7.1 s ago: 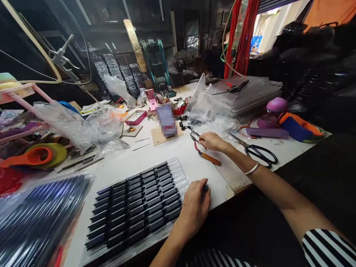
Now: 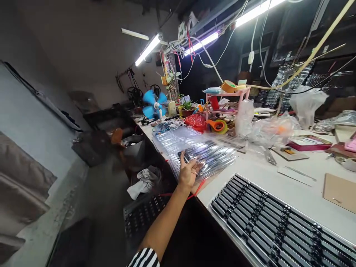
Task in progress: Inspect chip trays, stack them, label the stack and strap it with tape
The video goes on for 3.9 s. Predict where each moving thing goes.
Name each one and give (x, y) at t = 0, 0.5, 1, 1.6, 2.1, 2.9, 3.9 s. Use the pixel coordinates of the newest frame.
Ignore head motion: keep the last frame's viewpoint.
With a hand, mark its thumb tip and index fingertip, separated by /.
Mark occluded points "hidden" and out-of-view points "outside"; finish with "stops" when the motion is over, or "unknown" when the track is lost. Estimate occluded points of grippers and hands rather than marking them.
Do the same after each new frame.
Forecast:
clear ribbed plastic tray lid: (203, 157) (316, 222) (294, 209) (309, 218) (295, 243) (296, 244) (276, 230)
left hand: (197, 159)/(186, 150) (215, 176)/(214, 163) (228, 183)/(223, 173) (245, 184)/(239, 169) (225, 187)/(220, 181) (238, 187)/(238, 179) (233, 189)/(235, 177)

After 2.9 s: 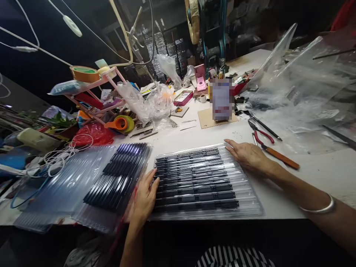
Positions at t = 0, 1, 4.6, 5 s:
clear ribbed plastic tray lid: (201, 180) (190, 186) (198, 177) (199, 182)
right hand: (227, 146)/(226, 139) (206, 196)/(198, 170) (243, 168)/(240, 159) (241, 168)/(241, 157)

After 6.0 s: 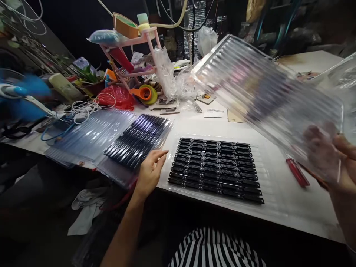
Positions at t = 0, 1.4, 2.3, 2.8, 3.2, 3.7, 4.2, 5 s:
clear ribbed plastic tray lid: (267, 104) (274, 105) (248, 107) (276, 115) (247, 112) (223, 136) (224, 173) (211, 166)
left hand: (166, 156)/(169, 151) (212, 148)/(210, 148) (229, 151)/(228, 149) (194, 101)/(211, 117) (179, 128)/(181, 129) (163, 153)/(166, 147) (168, 170)/(170, 161) (180, 164)/(180, 149)
right hand: (337, 137)/(327, 125) (343, 143)/(329, 130) (336, 142)/(326, 127) (336, 143)/(336, 124) unknown

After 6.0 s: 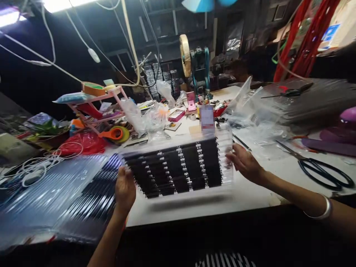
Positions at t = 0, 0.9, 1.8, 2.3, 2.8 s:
clear tray of black chips: (178, 169) (191, 189) (185, 181) stops
clear ribbed plastic tray lid: (178, 166) (190, 185) (135, 185) (98, 185) (98, 185)
red-handled screwdriver: (240, 164) (240, 164) (238, 162) (248, 162) (248, 162)
left hand: (129, 172)/(134, 167) (155, 192)/(153, 180) unknown
right hand: (227, 155)/(228, 157) (223, 185)/(217, 173) (238, 165)/(240, 158) (218, 191)/(214, 177) (207, 214)/(201, 188)

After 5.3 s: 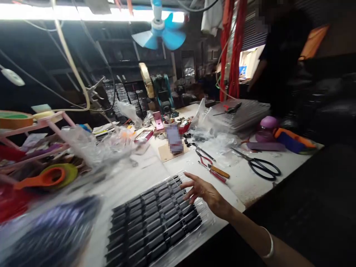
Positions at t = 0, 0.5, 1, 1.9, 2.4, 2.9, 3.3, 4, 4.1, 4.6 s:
clear tray of black chips: (155, 222) (155, 222) (155, 222) (158, 244) (215, 232) (298, 255) (333, 233) (335, 237) (326, 234) (331, 239)
clear ribbed plastic tray lid: (142, 197) (145, 213) (156, 224) (158, 239) (216, 228) (300, 251) (336, 231) (332, 233) (323, 230) (327, 234)
right hand: (195, 184)/(185, 174) (194, 194)/(193, 183) (196, 193)/(196, 186) (203, 216)/(196, 204) (276, 254)/(259, 237) (332, 213)/(326, 220) (339, 200)/(343, 199) unknown

